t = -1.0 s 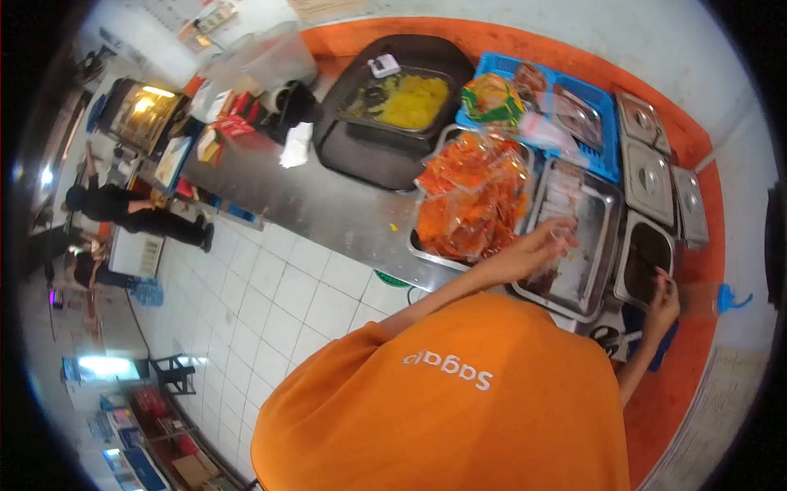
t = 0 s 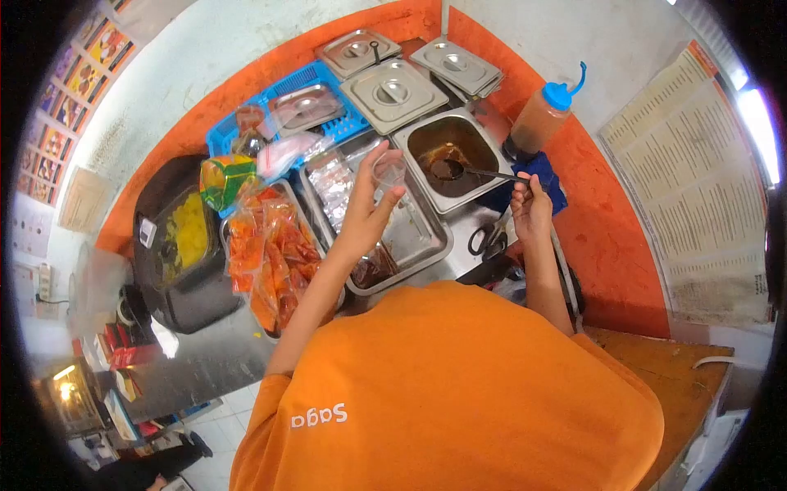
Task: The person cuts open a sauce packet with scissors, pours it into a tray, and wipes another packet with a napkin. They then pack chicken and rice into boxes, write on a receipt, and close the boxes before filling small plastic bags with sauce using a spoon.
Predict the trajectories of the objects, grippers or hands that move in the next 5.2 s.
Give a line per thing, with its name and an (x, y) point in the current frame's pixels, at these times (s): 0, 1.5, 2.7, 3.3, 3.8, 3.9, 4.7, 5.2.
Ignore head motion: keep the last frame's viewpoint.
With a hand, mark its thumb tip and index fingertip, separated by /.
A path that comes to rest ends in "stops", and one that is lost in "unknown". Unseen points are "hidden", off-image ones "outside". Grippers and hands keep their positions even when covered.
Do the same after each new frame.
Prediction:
black long-handled spoon: (487, 173) (534, 157) (498, 152) (485, 142) stops
small clear zip bag: (389, 173) (399, 146) (419, 157) (364, 188) (368, 221) (374, 220) (357, 241) (358, 248)
left hand: (405, 189)/(385, 144) (415, 154)/(375, 119) (438, 164)/(405, 120) (326, 165)/(344, 142) (337, 196)/(362, 189) (342, 200)/(352, 210) (341, 219)/(344, 233) (351, 230)/(347, 237)
right hand: (538, 173)/(520, 173) (547, 157)/(526, 156) (558, 174)/(528, 165) (534, 171)/(543, 160) (394, 200)/(403, 201) (391, 201)/(401, 203) (375, 228)/(383, 224) (361, 242)/(365, 236)

